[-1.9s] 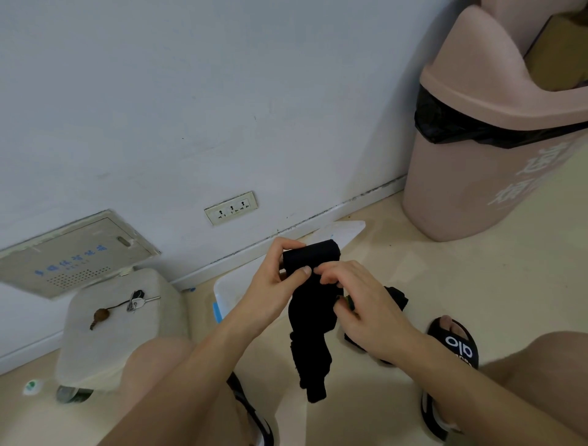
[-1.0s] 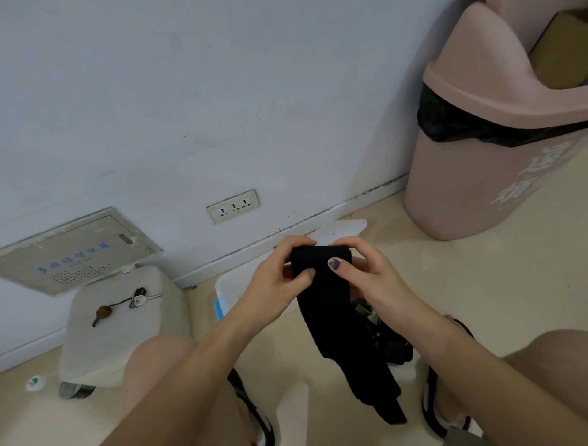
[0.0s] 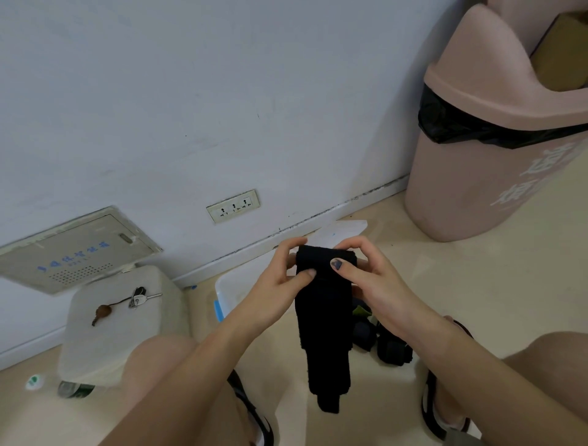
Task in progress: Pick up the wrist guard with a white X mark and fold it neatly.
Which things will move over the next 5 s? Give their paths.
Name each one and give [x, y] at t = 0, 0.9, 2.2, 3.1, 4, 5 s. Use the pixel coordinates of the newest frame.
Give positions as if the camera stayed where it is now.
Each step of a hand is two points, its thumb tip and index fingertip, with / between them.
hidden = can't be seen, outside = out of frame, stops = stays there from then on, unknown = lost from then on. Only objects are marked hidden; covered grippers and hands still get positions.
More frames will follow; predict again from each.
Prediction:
left hand: [312, 267]/[312, 240] [313, 281]/[317, 253] [310, 272]/[315, 252] [308, 276]/[314, 248] [315, 277]/[318, 244] [316, 266]/[316, 242]
right hand: [333, 260]/[335, 253] [324, 265]/[320, 251] [323, 276]/[322, 246] [318, 265]/[317, 249] [329, 253]/[322, 246] [325, 262]/[323, 247]

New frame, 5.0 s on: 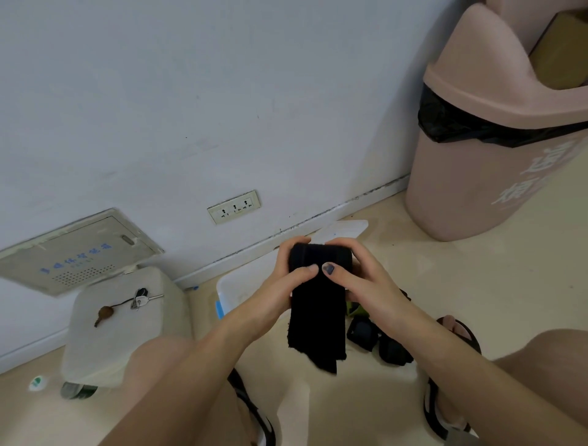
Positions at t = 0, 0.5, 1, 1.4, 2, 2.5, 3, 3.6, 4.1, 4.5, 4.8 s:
black wrist guard with white X logo: [319, 290] [316, 288] [321, 290] [319, 293] [319, 290] [308, 278] [319, 286] [309, 270] [309, 261] [314, 284] [322, 292]
left hand: [316, 266]/[315, 243] [314, 258]/[315, 249] [321, 280]/[317, 250] [310, 255]/[319, 260] [315, 255]/[316, 255] [307, 258]/[306, 248] [323, 275]/[317, 254] [304, 254]/[298, 245] [309, 252]/[300, 243] [314, 277]/[313, 265] [314, 281]/[317, 272]
right hand: [325, 262]/[323, 247] [316, 280]/[321, 244] [323, 264]/[319, 253] [319, 288]/[319, 251] [318, 280]/[319, 255] [362, 230]/[360, 220] [325, 252]/[319, 260] [315, 290]/[324, 263] [333, 273]/[328, 272] [333, 273]/[324, 277] [331, 273]/[330, 280]

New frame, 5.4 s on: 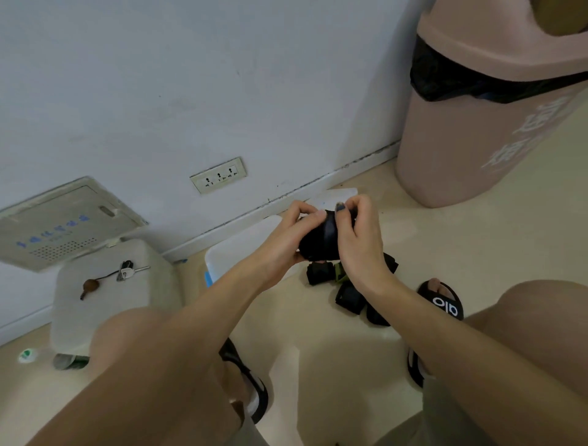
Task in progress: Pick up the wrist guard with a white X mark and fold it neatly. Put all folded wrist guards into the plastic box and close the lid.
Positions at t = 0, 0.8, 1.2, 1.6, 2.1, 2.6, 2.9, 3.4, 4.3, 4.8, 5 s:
black wrist guard with white X logo: [322, 236] [318, 249] [301, 247] [256, 246] [248, 264] [247, 266] [233, 261] stops
black wrist guard with orange mark: [390, 263] [374, 260] [375, 266] [350, 218] [267, 241] [271, 253] [269, 250] [274, 247] stops
black rolled wrist guard: [321, 273] [321, 273] [321, 273] [321, 273] [321, 273] [321, 273] [321, 273] [321, 273] [322, 247] [246, 236] [238, 265]
green and black wrist guard: [341, 272] [341, 272] [341, 272] [341, 272] [341, 272] [341, 272] [341, 272] [341, 272] [354, 261] [297, 225] [269, 250]
left hand: [325, 213]/[319, 220] [320, 236]/[313, 233] [306, 238]/[298, 232] [258, 250]/[253, 234] [243, 268]/[240, 254] [236, 267]/[240, 252] [239, 263]/[243, 249] [313, 257]/[314, 251] [326, 276]/[325, 261] [254, 261]/[245, 250] [241, 286]/[236, 272]
right hand: [341, 206]/[342, 215] [376, 266]/[383, 251] [372, 270]/[380, 259] [341, 228]/[355, 210] [268, 249]/[263, 229] [278, 254]/[270, 238] [281, 252]/[272, 239] [358, 253]/[360, 241] [355, 269]/[360, 254] [293, 236]/[300, 216] [270, 257]/[266, 238]

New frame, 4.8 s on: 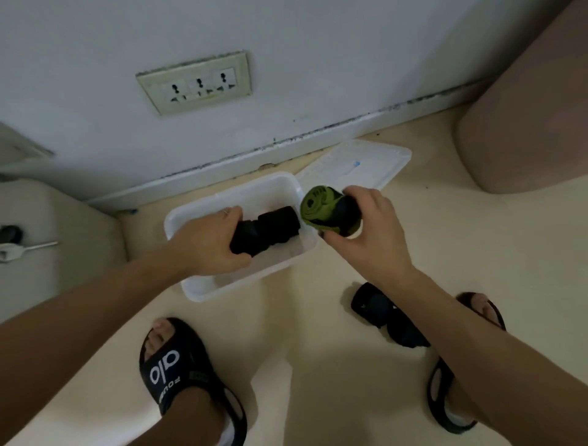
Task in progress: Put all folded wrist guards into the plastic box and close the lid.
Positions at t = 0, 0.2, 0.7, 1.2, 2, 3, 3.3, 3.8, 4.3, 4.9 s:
black rolled wrist guard: [248, 237] [229, 267] [236, 268] [229, 270] stops
green and black wrist guard: [331, 210] [272, 234] [275, 250] [285, 249] stops
black rolled wrist guard: [371, 303] [371, 303] [371, 303] [371, 303] [374, 310] [217, 238] [218, 239] [207, 255] stops
black rolled wrist guard: [407, 332] [407, 332] [407, 332] [407, 332] [393, 330] [262, 219] [261, 222] [280, 228] stops
black wrist guard with grey edge: [413, 297] [413, 297] [413, 297] [413, 297] [413, 297] [413, 297] [413, 297] [413, 297] [403, 291] [309, 197]
left hand: [249, 256]/[235, 235] [222, 284]/[215, 259] [227, 270]/[226, 245] [340, 273]/[345, 255] [357, 306]/[378, 287] [208, 271]/[204, 240] [211, 258]/[207, 229] [290, 246]/[280, 223] [298, 272]/[317, 258] [282, 266]/[268, 236]
right hand: [324, 232]/[341, 197] [274, 249]/[269, 214] [284, 240]/[280, 230] [405, 269]/[409, 252] [404, 337]/[403, 308] [275, 226]/[258, 198] [274, 235]/[260, 208] [366, 251]/[367, 230] [407, 304]/[409, 281] [306, 216]/[315, 189]

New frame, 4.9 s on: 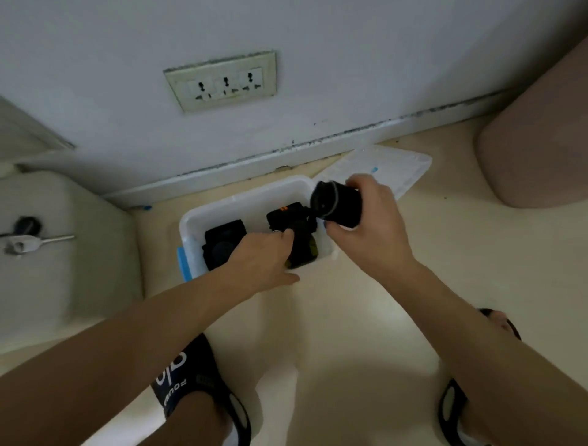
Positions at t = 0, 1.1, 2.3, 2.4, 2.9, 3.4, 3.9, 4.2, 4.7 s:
black wrist guard with grey edge: [336, 203] [277, 204] [301, 210] stops
clear plastic lid with blue handle: [379, 171] [379, 171] [387, 152] [387, 155] [390, 175] [390, 193] [385, 179] [397, 172] [405, 185]
clear plastic box with blue latches: [255, 235] [255, 235] [255, 235] [255, 235] [255, 235] [255, 235] [255, 235] [264, 244] [261, 248]
left hand: [299, 271]/[285, 240] [284, 281]/[269, 269] [346, 222]/[351, 175] [339, 224]/[345, 176] [288, 285]/[302, 263] [287, 276]/[308, 261] [286, 275]/[308, 260] [289, 275]/[308, 263] [289, 280]/[310, 267]
right hand: [330, 222]/[341, 194] [289, 219]/[281, 190] [361, 194]/[369, 190] [361, 200]/[370, 194] [380, 210]/[382, 204] [377, 216]/[377, 219] [392, 215]/[394, 212] [388, 221]/[394, 220] [368, 224]/[380, 209]

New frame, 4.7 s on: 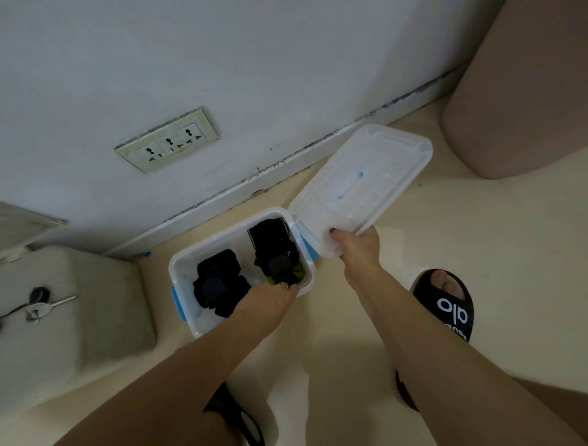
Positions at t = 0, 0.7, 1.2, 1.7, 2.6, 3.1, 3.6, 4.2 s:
clear plastic lid with blue handle: [360, 188] [377, 199] [327, 166] [204, 238] [237, 273] [242, 264] stops
left hand: [269, 297]/[289, 281] [270, 298]/[288, 285] [241, 267]/[246, 266] [122, 238]/[172, 235] [184, 311]/[175, 301] [191, 303]/[177, 285] [194, 303]/[175, 287] [189, 304]/[182, 299]
right hand: [329, 232]/[340, 215] [337, 225]/[353, 211] [295, 211]/[303, 213] [294, 275]/[267, 258] [289, 289]/[295, 259] [292, 264]/[306, 243] [307, 259]/[308, 243] [313, 264]/[305, 252]

